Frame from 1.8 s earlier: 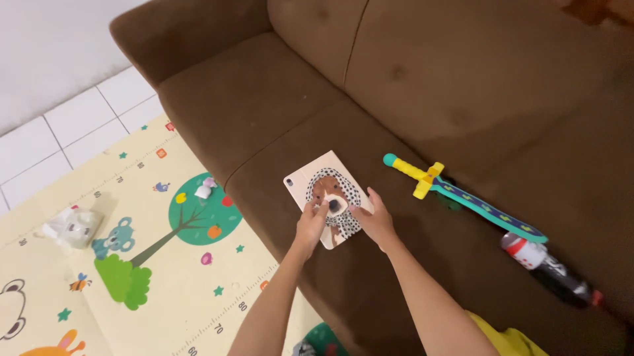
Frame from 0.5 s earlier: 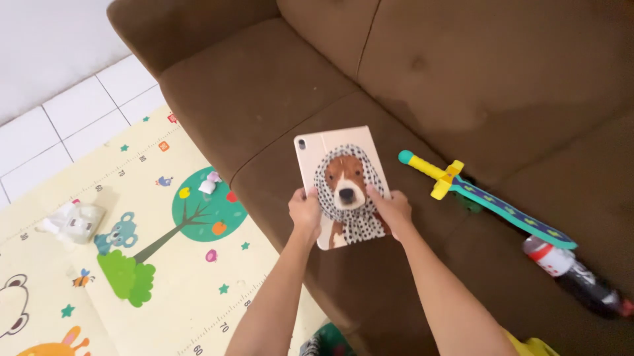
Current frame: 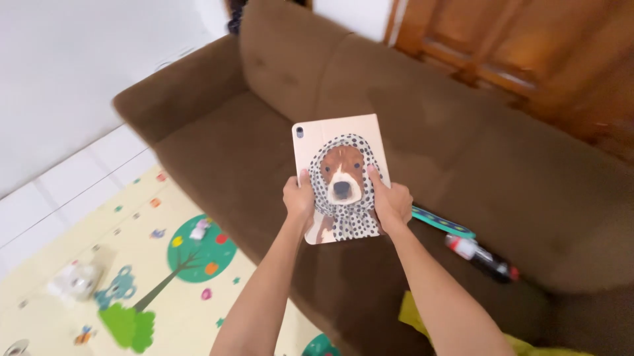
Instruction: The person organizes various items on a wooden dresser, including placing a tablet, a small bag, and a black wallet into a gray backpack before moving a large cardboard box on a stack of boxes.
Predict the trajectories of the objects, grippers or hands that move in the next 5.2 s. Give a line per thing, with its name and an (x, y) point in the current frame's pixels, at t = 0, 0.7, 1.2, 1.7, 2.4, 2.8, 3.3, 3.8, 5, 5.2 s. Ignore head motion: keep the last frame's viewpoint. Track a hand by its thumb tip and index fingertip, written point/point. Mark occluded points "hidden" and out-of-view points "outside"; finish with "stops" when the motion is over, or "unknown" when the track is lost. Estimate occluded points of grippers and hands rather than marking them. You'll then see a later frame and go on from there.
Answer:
tablet in dog-print case: (342, 179) outside hidden hidden hidden hidden hidden hidden hidden hidden
left hand: (302, 172)/(307, 179) outside unknown
right hand: (367, 167)/(377, 191) outside unknown

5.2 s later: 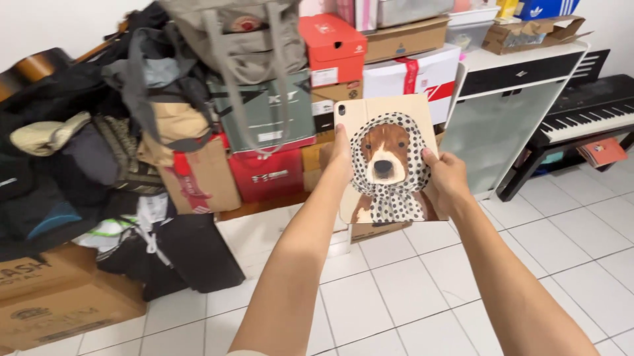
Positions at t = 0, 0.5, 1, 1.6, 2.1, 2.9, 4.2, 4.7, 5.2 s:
tablet in dog-print case: (386, 160) (532, 137) outside outside outside outside outside outside outside
left hand: (342, 124)/(342, 149) (502, 97)/(481, 123) outside/(614, 136) outside outside outside outside outside outside
right hand: (421, 149)/(421, 161) (571, 131)/(568, 143) outside outside outside outside outside outside outside

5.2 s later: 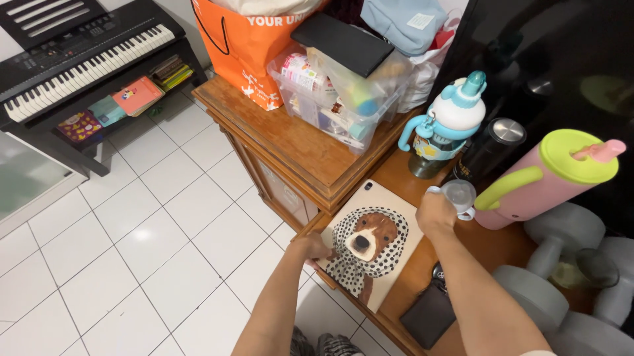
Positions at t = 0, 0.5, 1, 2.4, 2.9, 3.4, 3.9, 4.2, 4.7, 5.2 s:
tablet in dog-print case: (368, 242) (367, 241) (371, 234) (387, 218) (385, 216) (388, 216) (390, 217) (383, 221) (396, 228) (396, 228)
small white sippy cup: (458, 197) (464, 199) (462, 213) (478, 234) stops
dark key pouch with car key: (429, 312) (429, 312) (429, 312) (429, 312) (429, 312) (419, 309) (427, 264) (402, 223) (380, 215) (386, 216)
left hand: (332, 254)/(318, 241) (321, 277)/(340, 224) (329, 270)/(338, 219) (345, 252)/(342, 229) (353, 259)/(347, 254) (373, 269)/(374, 262) (383, 283)/(402, 257) (379, 268)/(395, 253) (364, 239)/(363, 226) (366, 200)/(360, 202)
right hand: (425, 208)/(432, 201) (435, 202)/(427, 195) (430, 211)/(430, 208) (388, 254)/(415, 218) (410, 285)/(421, 248) (402, 297)/(432, 259) (424, 251)/(432, 237) (406, 202)/(416, 194) (386, 195)/(396, 189) (389, 141)/(393, 141)

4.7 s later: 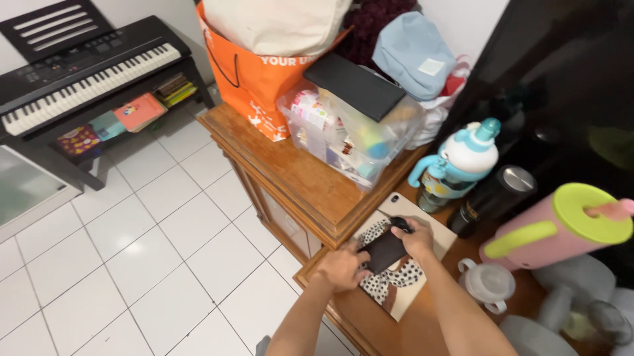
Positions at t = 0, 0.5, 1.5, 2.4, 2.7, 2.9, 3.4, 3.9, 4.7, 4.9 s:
long black wallet: (354, 86) (354, 86) (360, 95) (324, 116) (263, 114) (178, 115) outside outside outside outside
left hand: (369, 276)/(368, 262) (373, 238)/(366, 238) (353, 119)/(348, 120) (318, 125)/(317, 130) (249, 114)/(255, 118) (164, 116)/(174, 119) outside outside outside outside
right hand: (390, 227)/(400, 221) (397, 178)/(401, 179) (381, 98)/(389, 94) (331, 114)/(339, 103) (268, 108)/(276, 101) (180, 104)/(192, 95) outside outside outside unknown

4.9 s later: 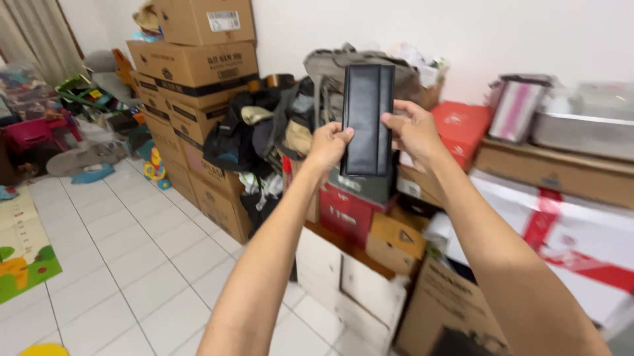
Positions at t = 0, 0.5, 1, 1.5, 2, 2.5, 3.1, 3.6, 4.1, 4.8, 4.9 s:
long black wallet: (368, 121) (352, 90) (333, 83) (335, 90) (330, 91) (373, 89) (378, 52) (347, 42) hidden hidden hidden
gray Fjallraven backpack: (332, 87) (332, 87) (399, 102) (382, 101) (382, 102) (375, 105) (366, 103) stops
left hand: (350, 129)/(351, 127) (319, 77)/(322, 82) (325, 72)/(326, 73) (327, 60)/(331, 60) (329, 67)/(332, 65) (327, 69)/(333, 60) (342, 74)/(342, 76) (331, 87)/(339, 80) (333, 71)/(334, 67) (366, 71)/(357, 79) (376, 76)/(358, 83)
right hand: (381, 117)/(385, 106) (363, 76)/(365, 72) (341, 52)/(346, 66) (332, 66)/(336, 57) (327, 64)/(329, 63) (388, 60)/(389, 58) (397, 7)/(404, 43) (364, 19)/(367, 36) (368, 80)/(367, 74) (395, 77)/(405, 82) (391, 82)/(404, 88)

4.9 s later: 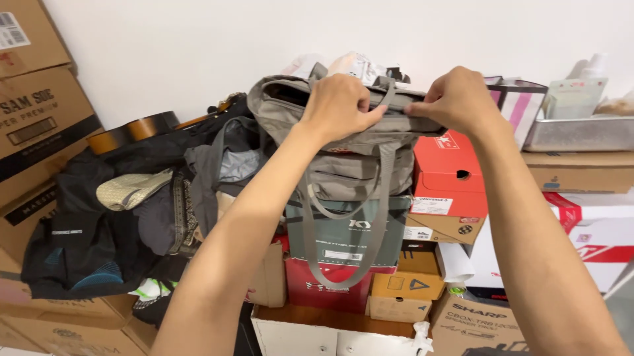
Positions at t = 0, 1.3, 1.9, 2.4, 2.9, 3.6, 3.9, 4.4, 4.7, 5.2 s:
gray Fjallraven backpack: (349, 141) (337, 143) (351, 137) (350, 132) (353, 125) (350, 131) stops
left hand: (385, 105)/(356, 120) (394, 124)/(386, 125) (300, 87)/(300, 94) (261, 82)/(260, 113) (336, 141)/(296, 97) (334, 98)/(287, 101) outside/(300, 4) (310, 62)/(298, 64) (289, 117)/(278, 125) (335, 123)/(304, 114)
right hand: (404, 110)/(429, 116) (409, 128)/(407, 124) (428, 86)/(429, 92) (427, 77)/(460, 68) (402, 90)/(460, 68) (389, 107)/(389, 79) outside/(412, 7) (399, 25)/(400, 31) (442, 90)/(419, 54) (373, 138)/(391, 73)

